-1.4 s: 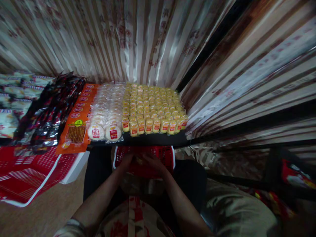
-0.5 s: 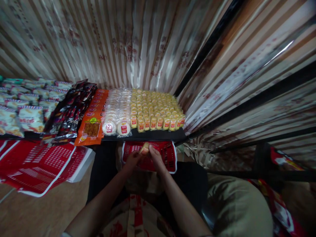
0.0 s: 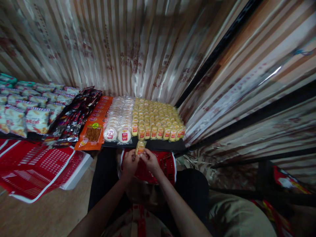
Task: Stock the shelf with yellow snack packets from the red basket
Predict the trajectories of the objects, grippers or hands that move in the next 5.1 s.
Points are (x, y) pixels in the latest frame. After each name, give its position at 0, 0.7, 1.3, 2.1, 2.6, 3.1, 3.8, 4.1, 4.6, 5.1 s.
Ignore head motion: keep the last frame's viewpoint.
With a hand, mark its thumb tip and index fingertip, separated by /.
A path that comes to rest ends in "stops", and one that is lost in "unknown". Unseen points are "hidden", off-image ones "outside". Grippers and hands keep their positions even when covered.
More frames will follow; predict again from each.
yellow snack packet with red label: (141, 147) (134, 133) (135, 132) (136, 130) (137, 126) (139, 131) stops
left hand: (137, 155)/(137, 151) (134, 147)/(135, 139) (136, 146)/(138, 138) (136, 139)/(138, 134) (143, 139)/(145, 131) (144, 139)/(144, 130) (152, 142)/(155, 134) (157, 140)/(159, 133) (161, 143)/(164, 137) (162, 144)/(165, 135)
right hand: (140, 155)/(139, 150) (137, 139)/(137, 138) (142, 141)/(139, 135) (142, 141)/(139, 135) (144, 142)/(139, 138) (148, 143)/(145, 134) (162, 144)/(160, 133) (161, 144)/(159, 134) (167, 128)/(164, 121) (149, 109)/(150, 105)

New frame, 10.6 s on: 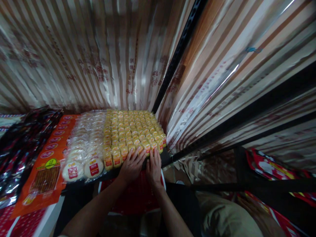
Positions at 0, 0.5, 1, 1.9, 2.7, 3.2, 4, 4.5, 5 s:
left hand: (142, 164)/(147, 155) (142, 164)/(147, 154) (143, 165)/(147, 155) (139, 164)/(142, 154) (118, 176)/(121, 164) (108, 178)/(113, 166) (102, 181)/(108, 169) (89, 192)/(92, 178) (85, 189)/(89, 176)
right hand: (149, 161)/(151, 150) (154, 155)/(158, 145) (158, 153)/(161, 143) (158, 154)/(163, 144) (125, 172)/(125, 159) (118, 172)/(116, 160) (116, 170)/(112, 157) (96, 170)/(92, 159) (93, 181)/(87, 169)

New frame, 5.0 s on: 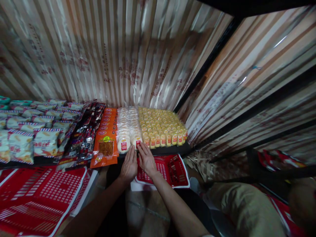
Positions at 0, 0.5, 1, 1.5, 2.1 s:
left hand: (135, 159)/(137, 151) (136, 158)/(137, 150) (135, 154)/(134, 146) (133, 155)/(134, 147) (130, 145)/(126, 135)
right hand: (141, 154)/(137, 145) (140, 151)/(135, 142) (137, 145)/(132, 139) (119, 139)/(118, 134) (131, 146)/(133, 137)

